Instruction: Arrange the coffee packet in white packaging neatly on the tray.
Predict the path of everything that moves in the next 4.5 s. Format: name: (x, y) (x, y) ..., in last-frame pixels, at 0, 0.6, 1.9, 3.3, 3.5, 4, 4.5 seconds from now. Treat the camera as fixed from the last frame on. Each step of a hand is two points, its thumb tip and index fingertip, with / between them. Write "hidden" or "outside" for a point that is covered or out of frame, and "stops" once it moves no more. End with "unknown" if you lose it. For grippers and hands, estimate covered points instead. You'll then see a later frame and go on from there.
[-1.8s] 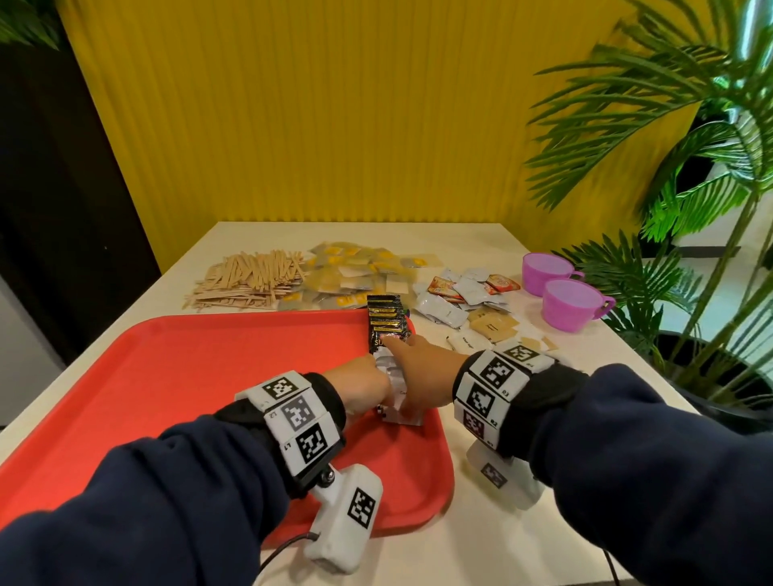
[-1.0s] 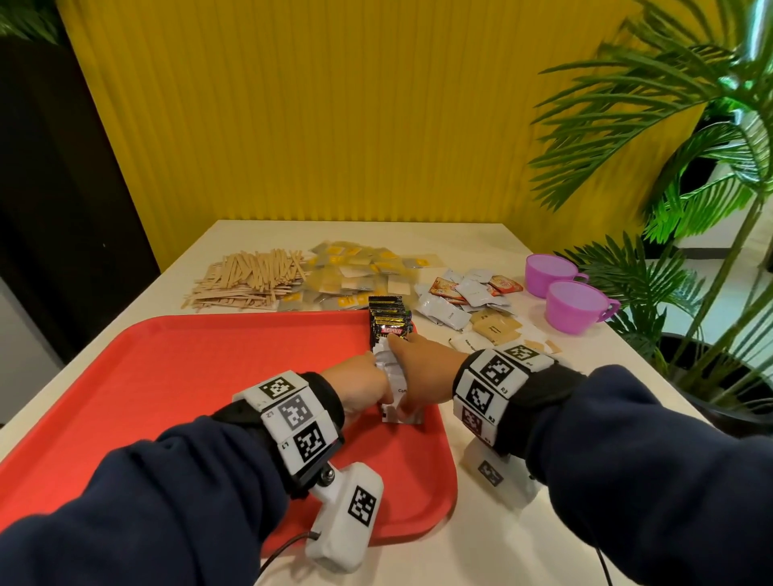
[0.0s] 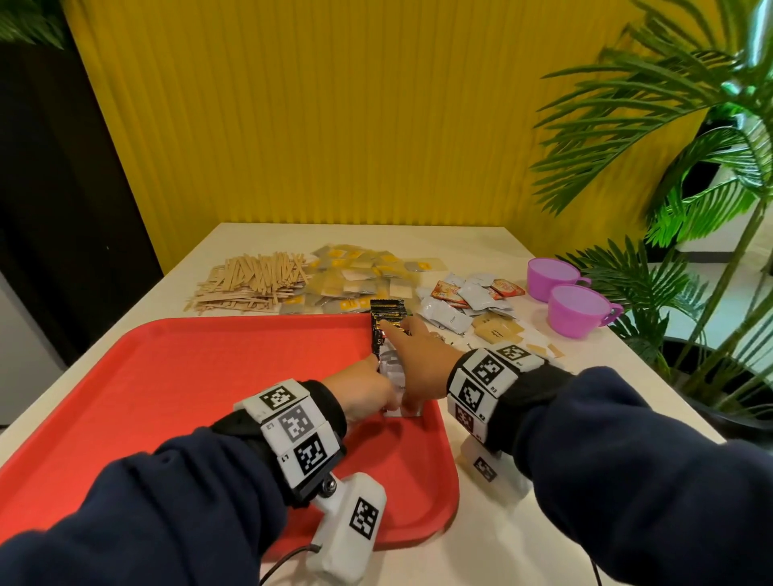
bunch of white coffee packets: (394, 381) (401, 394) (406, 395) (400, 359) (400, 359) (400, 359) hidden
bunch of white coffee packets: hidden hidden (526, 412) (554, 419) (557, 414) (560, 372) (562, 328)
left hand: (401, 411)/(403, 380) (397, 407)/(408, 362) (414, 379)/(406, 340) unknown
right hand: (406, 418)/(380, 321) (403, 431)/(385, 336) (450, 390)/(457, 333) (576, 431)/(571, 409) (581, 420)/(588, 416) (585, 380)/(573, 359) (574, 332)/(569, 331)

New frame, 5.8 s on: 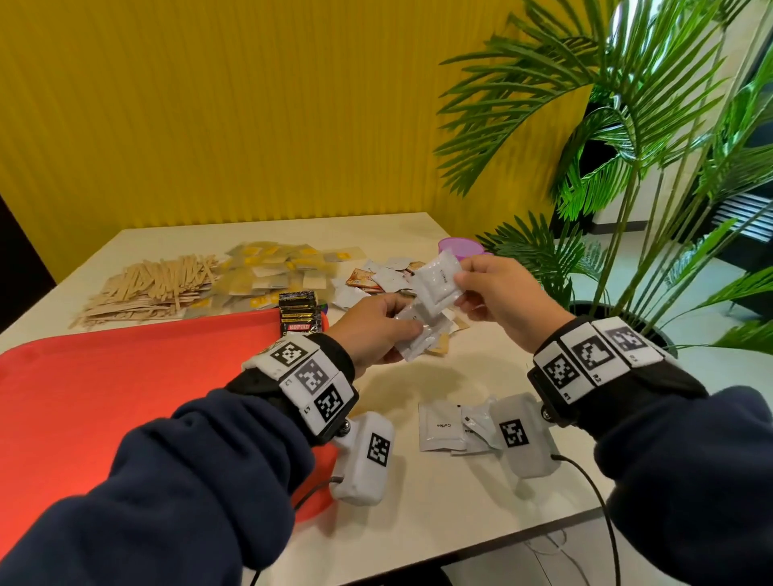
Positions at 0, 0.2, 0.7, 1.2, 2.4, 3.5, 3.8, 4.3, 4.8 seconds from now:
bunch of white coffee packets: (430, 302) (427, 310) (410, 311) (413, 311) (403, 284) (424, 324) (401, 315) (398, 307) (393, 312)
left hand: (422, 324)/(428, 310) (409, 305)/(409, 282) (417, 314)/(397, 272) (444, 321)/(437, 297) (422, 296)/(435, 271) (454, 313)/(455, 306) (432, 311)/(429, 312) (433, 306)/(428, 310) (432, 337)/(433, 323)
right hand: (455, 279)/(451, 284) (447, 287)/(454, 304) (438, 326)/(443, 333) (444, 434)/(442, 386) (418, 327)/(426, 330) (431, 318)/(431, 308) (430, 368)/(459, 362) (457, 396)/(449, 384) (403, 318)/(409, 304)

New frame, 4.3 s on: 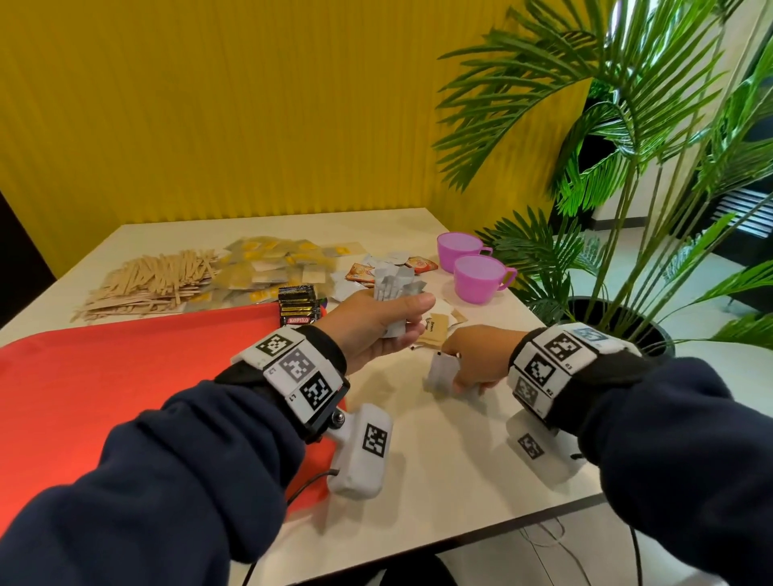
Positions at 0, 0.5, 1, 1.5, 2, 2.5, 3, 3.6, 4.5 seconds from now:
bunch of white coffee packets: (396, 298) (391, 304) (363, 301) (330, 302) (299, 355) (302, 420) (305, 427) (311, 400) (314, 402)
left hand: (431, 298)/(425, 301) (429, 328)/(431, 314) (400, 317)/(408, 299) (359, 302)/(373, 290) (337, 364)/(335, 347) (292, 425)/(279, 407) (296, 435)/(285, 434) (298, 430)/(291, 440) (304, 431)/(294, 441)
right hand: (455, 387)/(447, 375) (401, 310)/(407, 295) (383, 310)/(342, 239) (332, 298)/(306, 241) (299, 375)/(288, 352) (297, 433)/(286, 376) (313, 469)/(312, 377) (305, 443)/(331, 368) (304, 427)/(319, 370)

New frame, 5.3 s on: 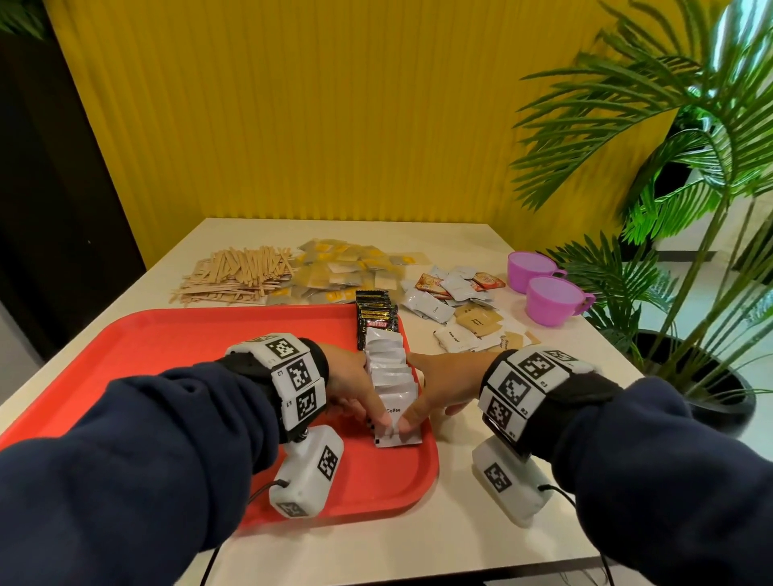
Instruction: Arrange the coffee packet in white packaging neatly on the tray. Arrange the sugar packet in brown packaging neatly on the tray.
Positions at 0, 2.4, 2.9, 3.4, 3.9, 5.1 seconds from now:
bunch of brown sugar packets: (478, 319) (529, 378) (535, 358) (514, 347) (519, 353) (459, 330)
bunch of white sugar packets: (459, 338) (526, 417) (534, 411) stops
left hand: (386, 423)/(389, 406) (519, 394)/(509, 380) (536, 372)/(533, 363) (509, 348)/(500, 325) (521, 344)/(526, 342) (462, 340)/(455, 329)
right hand: (400, 425)/(390, 363) (538, 377)/(528, 348) (557, 369)/(559, 374) (573, 395)/(579, 397) (514, 320)/(518, 318) (500, 335)/(478, 329)

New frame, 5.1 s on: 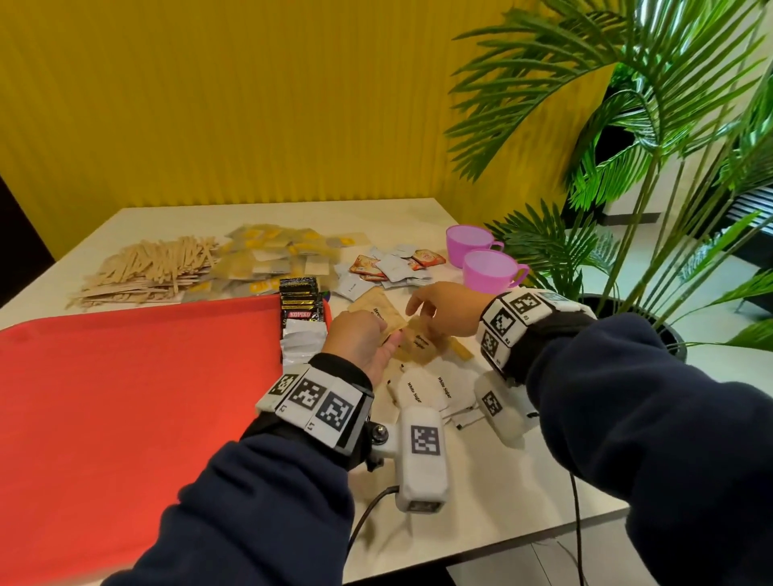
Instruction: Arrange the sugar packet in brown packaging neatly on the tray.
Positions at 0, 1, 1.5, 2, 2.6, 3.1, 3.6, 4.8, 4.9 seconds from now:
bunch of brown sugar packets: (380, 314) (390, 316) (391, 321) (406, 316) (419, 345) (419, 350) (418, 332) (269, 258) (265, 262)
left hand: (383, 326)/(380, 313) (391, 327)/(393, 315) (384, 283)/(401, 298) (414, 330)/(417, 321) (426, 366)/(427, 352) (426, 368)/(426, 354) (424, 348)/(427, 340) (265, 267)/(260, 235) (252, 268)/(251, 246)
right hand: (428, 315)/(408, 311) (441, 340)/(442, 332) (427, 287)/(424, 289) (462, 345)/(477, 340) (485, 343)/(465, 337) (498, 366)/(505, 366) (503, 306)/(505, 307) (293, 253)/(286, 248) (279, 249)/(268, 245)

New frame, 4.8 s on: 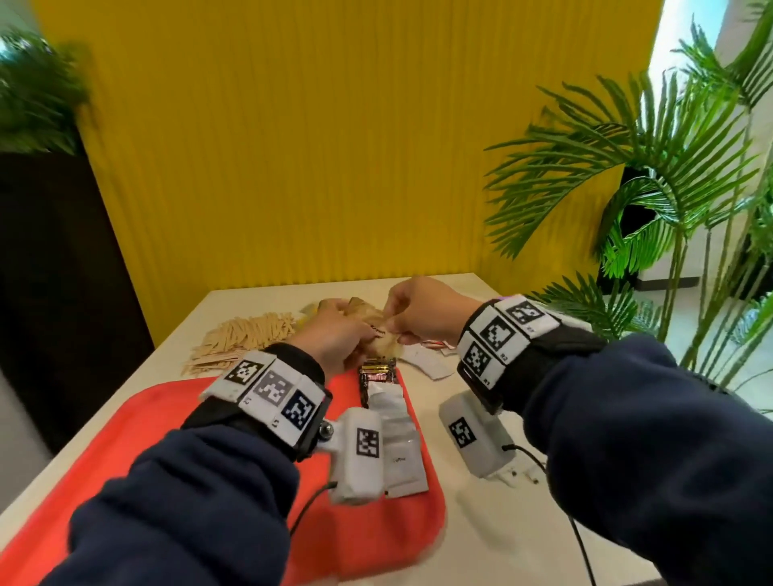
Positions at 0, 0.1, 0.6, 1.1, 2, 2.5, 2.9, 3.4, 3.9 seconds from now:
bunch of brown sugar packets: (372, 329) (367, 332) (342, 364) (341, 373) (334, 376) (340, 386) stops
left hand: (369, 336)/(363, 311) (357, 337)/(355, 319) (323, 371)/(321, 364) (327, 371)/(319, 370) unknown
right hand: (390, 324)/(389, 320) (376, 321)/(374, 319) (358, 342)/(349, 348) (353, 361)/(343, 357) (366, 361)/(344, 389) (345, 368)/(342, 360) (350, 352)/(340, 355) (360, 356)/(334, 374) (354, 355)/(338, 369)

